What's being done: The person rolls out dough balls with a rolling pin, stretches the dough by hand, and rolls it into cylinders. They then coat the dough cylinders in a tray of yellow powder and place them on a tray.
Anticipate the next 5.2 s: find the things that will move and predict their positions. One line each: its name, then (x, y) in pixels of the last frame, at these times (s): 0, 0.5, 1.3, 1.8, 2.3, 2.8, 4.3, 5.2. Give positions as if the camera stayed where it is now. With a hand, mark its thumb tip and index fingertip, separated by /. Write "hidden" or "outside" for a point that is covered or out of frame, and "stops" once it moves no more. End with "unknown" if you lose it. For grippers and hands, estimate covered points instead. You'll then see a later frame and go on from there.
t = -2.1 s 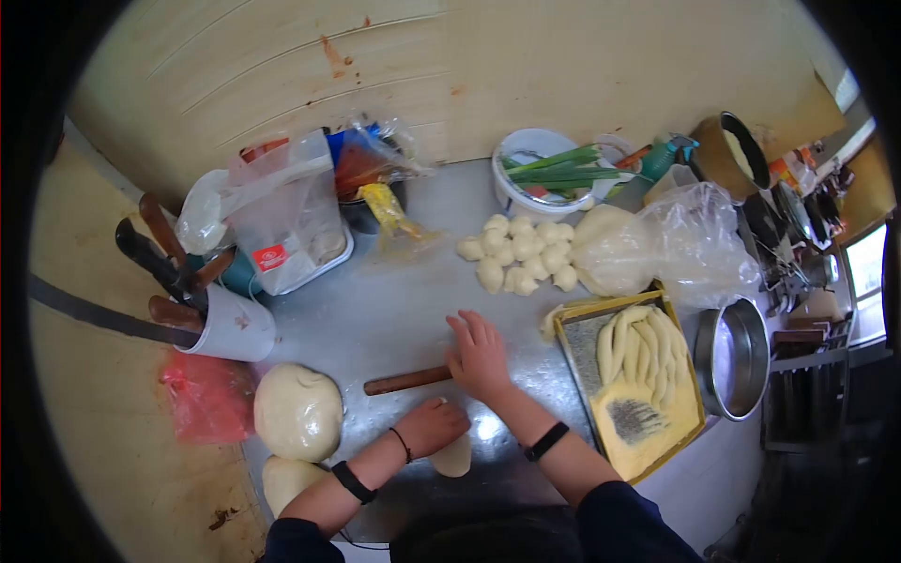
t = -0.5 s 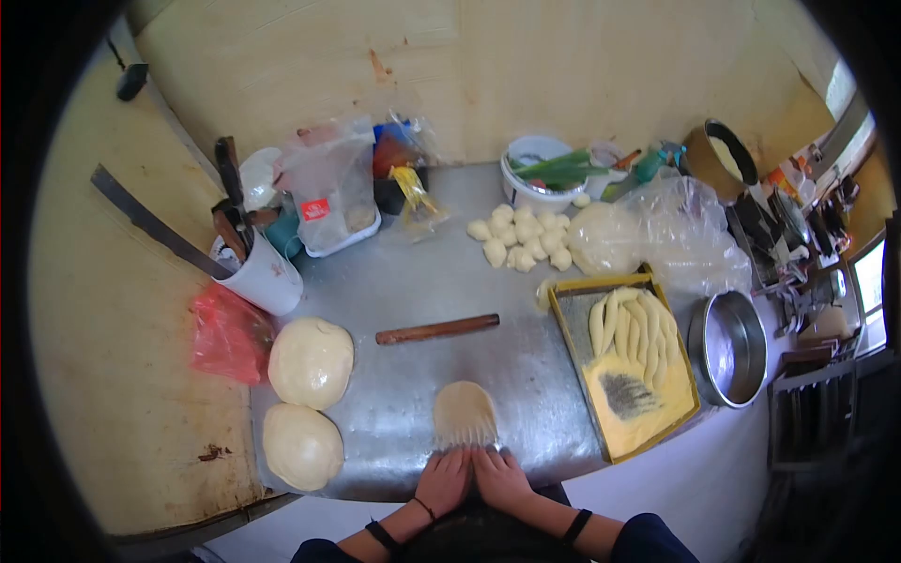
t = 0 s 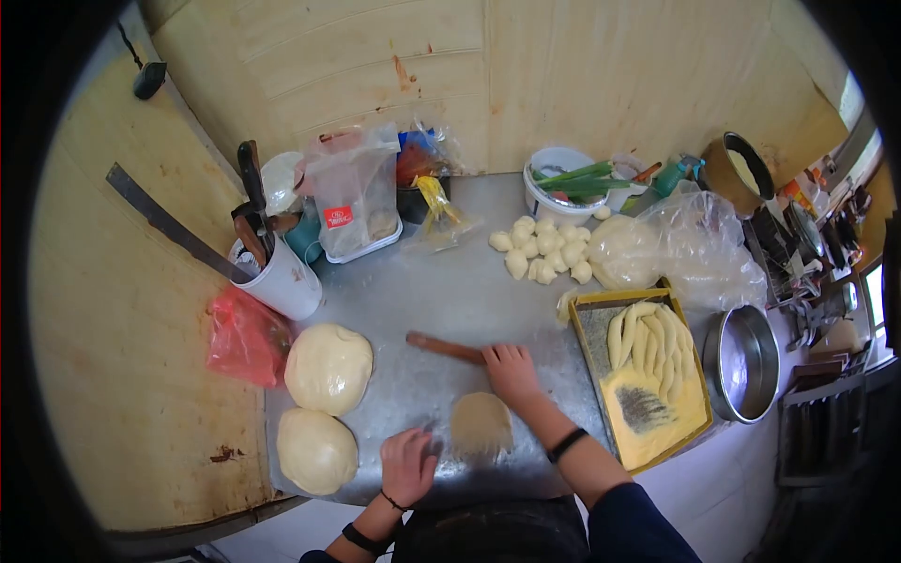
wooden rolling pin: (465, 352) (479, 434) (477, 362) (479, 321) (481, 276) stops
small piece of dough: (480, 426) (483, 423) (481, 393) (481, 375) (481, 395) (483, 419) (485, 435) (488, 472)
left hand: (432, 458)/(426, 432) (465, 411)/(465, 395) (481, 354)/(476, 318) (469, 316)/(471, 302) (478, 364)/(480, 342) (485, 386)/(482, 353) (477, 465)/(484, 444) (474, 494)/(484, 470)
right hand: (490, 365)/(485, 348) (494, 414)/(500, 395) (472, 357)/(482, 317) (499, 299)/(504, 278) (488, 368)/(487, 341) (474, 389)/(487, 352) (486, 471)/(487, 447) (497, 493)/(496, 465)

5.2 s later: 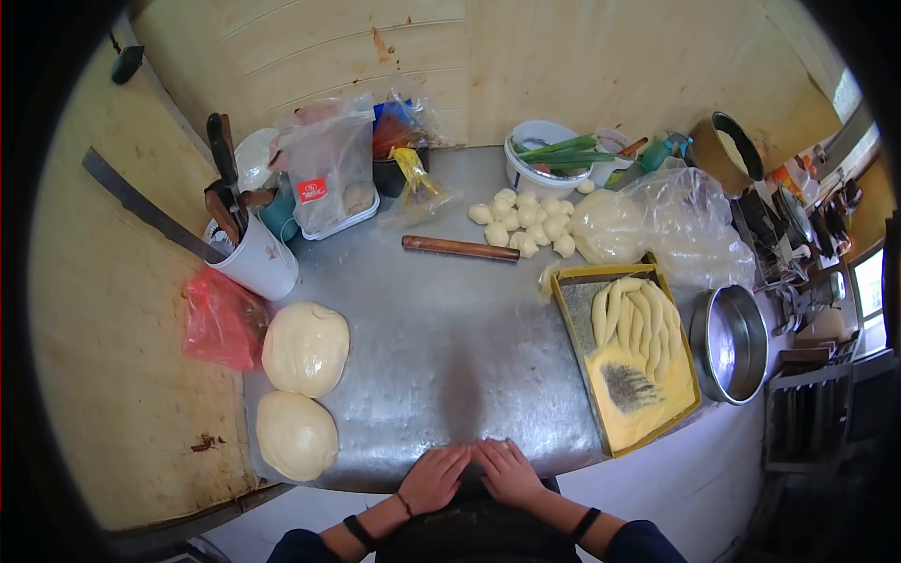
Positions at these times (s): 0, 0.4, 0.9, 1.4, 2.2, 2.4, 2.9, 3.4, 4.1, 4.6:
wooden rolling pin: (460, 248) (460, 248) (460, 248) (460, 248) (460, 248) (460, 248) (460, 248) (460, 248) (461, 266) (486, 321)
small piece of dough: (470, 453) (465, 431) (466, 363) (465, 405) (615, 399) (633, 384) (615, 386) (667, 311) stops
left hand: (457, 476)/(466, 451) (441, 448)/(441, 421) (469, 346)/(458, 316) (475, 392)/(463, 358) (425, 438)/(422, 412) (425, 439)/(422, 413) (425, 439)/(422, 412) (436, 334)/(434, 315) (486, 257)/(483, 241) (467, 395)/(466, 376)
right hand: (482, 476)/(479, 446) (492, 431)/(499, 408) (459, 354)/(479, 318) (467, 404)/(481, 367) (635, 402)/(642, 389) (640, 392)/(649, 374) (633, 393)/(640, 377) (674, 332)/(676, 316) (510, 254)/(509, 236) (520, 333)/(518, 314)

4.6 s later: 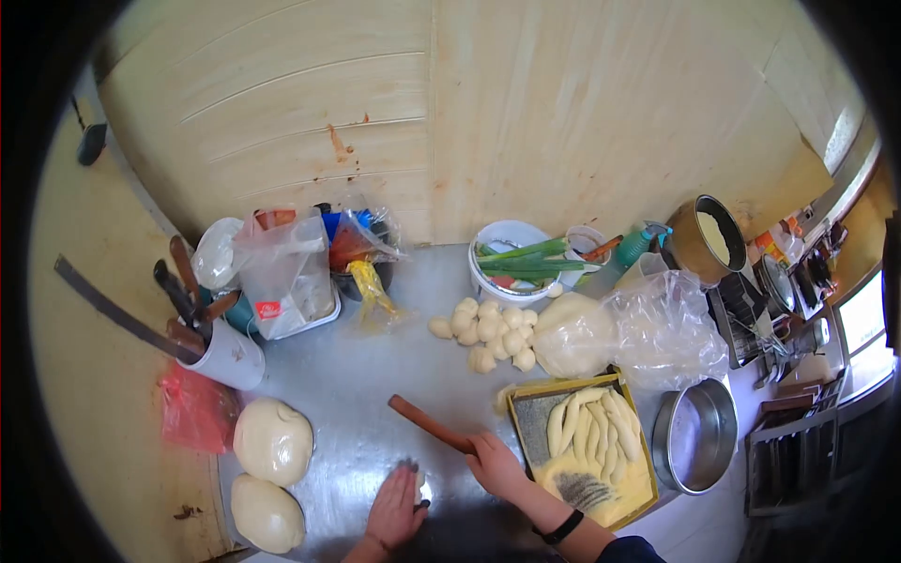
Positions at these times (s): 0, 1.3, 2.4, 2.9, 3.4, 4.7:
wooden rolling pin: (442, 432) (419, 513) (413, 509) (404, 468) (403, 449) (399, 439)
left hand: (419, 503)/(418, 488) (404, 556)/(397, 521) (388, 502)/(371, 470) (383, 465)/(374, 437) (405, 491)/(415, 484) (414, 537)/(415, 519)
right hand: (468, 458)/(468, 439) (440, 526)/(437, 509) (415, 488)/(428, 458) (407, 457)/(418, 420) (420, 463)/(427, 439) (420, 540)/(420, 520)

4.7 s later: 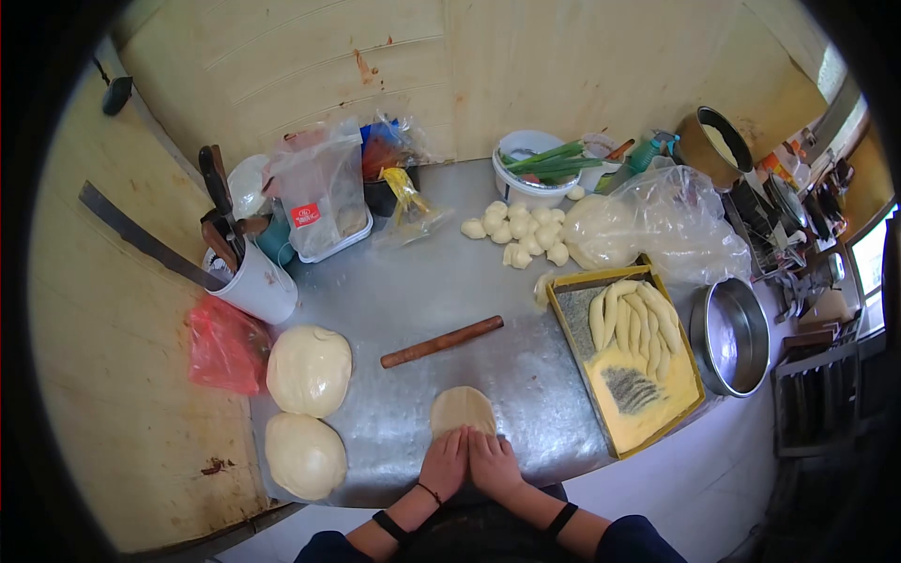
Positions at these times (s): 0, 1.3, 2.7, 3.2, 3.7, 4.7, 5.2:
wooden rolling pin: (442, 342) (465, 432) (448, 254) stops
small piece of dough: (463, 417) (461, 410) (456, 378) (458, 391) (461, 406) (464, 423) (470, 458)
left hand: (465, 454)/(465, 431) (438, 414)/(433, 389) (440, 343)/(441, 325) (446, 364)/(451, 340) (448, 407)/(447, 376) (459, 449)/(462, 428) (466, 474)/(469, 444)
right hand: (471, 458)/(470, 434) (481, 427)/(484, 397) (470, 348)/(471, 323) (460, 359)/(464, 331) (466, 420)/(472, 380) (470, 458)/(471, 432) (477, 471)/(474, 442)

